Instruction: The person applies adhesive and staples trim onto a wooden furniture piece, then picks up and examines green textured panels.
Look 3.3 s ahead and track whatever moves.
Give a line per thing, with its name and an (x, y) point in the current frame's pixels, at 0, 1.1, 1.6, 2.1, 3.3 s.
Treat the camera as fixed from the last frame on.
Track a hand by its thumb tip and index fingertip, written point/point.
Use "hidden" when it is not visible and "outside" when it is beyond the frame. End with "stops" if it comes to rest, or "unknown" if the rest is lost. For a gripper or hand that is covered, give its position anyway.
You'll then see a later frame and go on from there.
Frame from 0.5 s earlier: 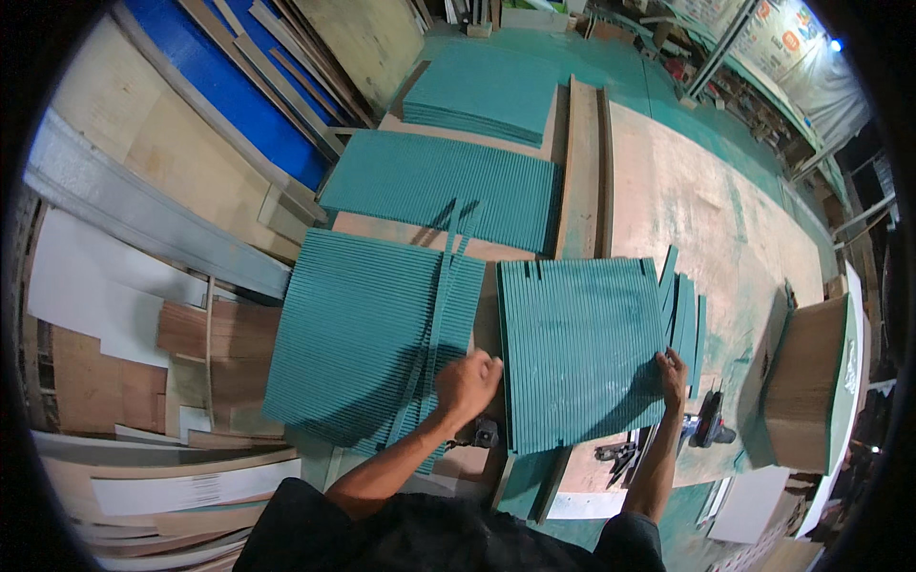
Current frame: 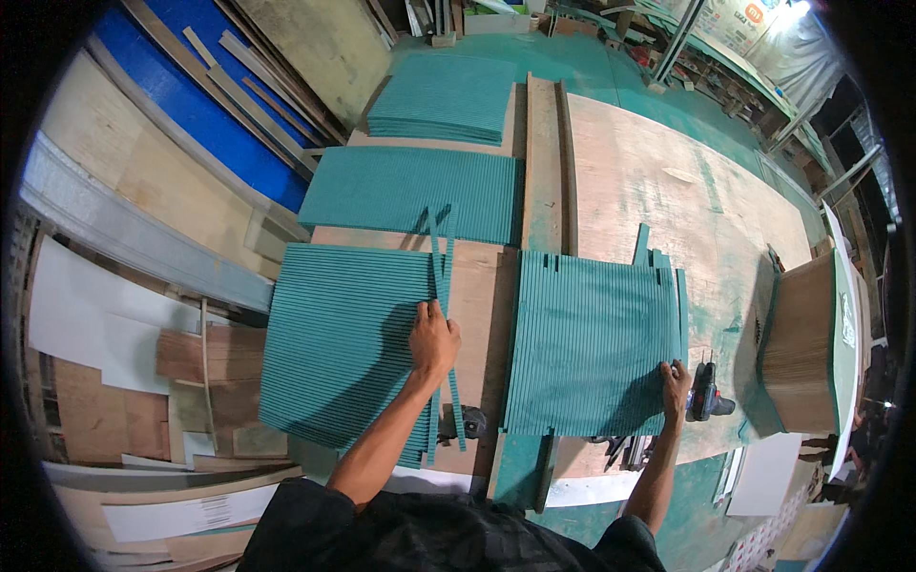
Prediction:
notched green ribbed panel: (593, 346) (585, 341) (550, 281) (403, 318) (417, 208)
pair of long thin green strips: (442, 322) (470, 199) stops
left hand: (450, 320)/(433, 302) (529, 350)/(504, 339) (481, 274)/(470, 263) (323, 336)/(314, 335) (343, 198)/(338, 205)
right hand: (663, 362)/(672, 359) (656, 367)/(655, 378) (629, 322)/(625, 328) (506, 338)/(506, 331) (494, 215)/(496, 218)

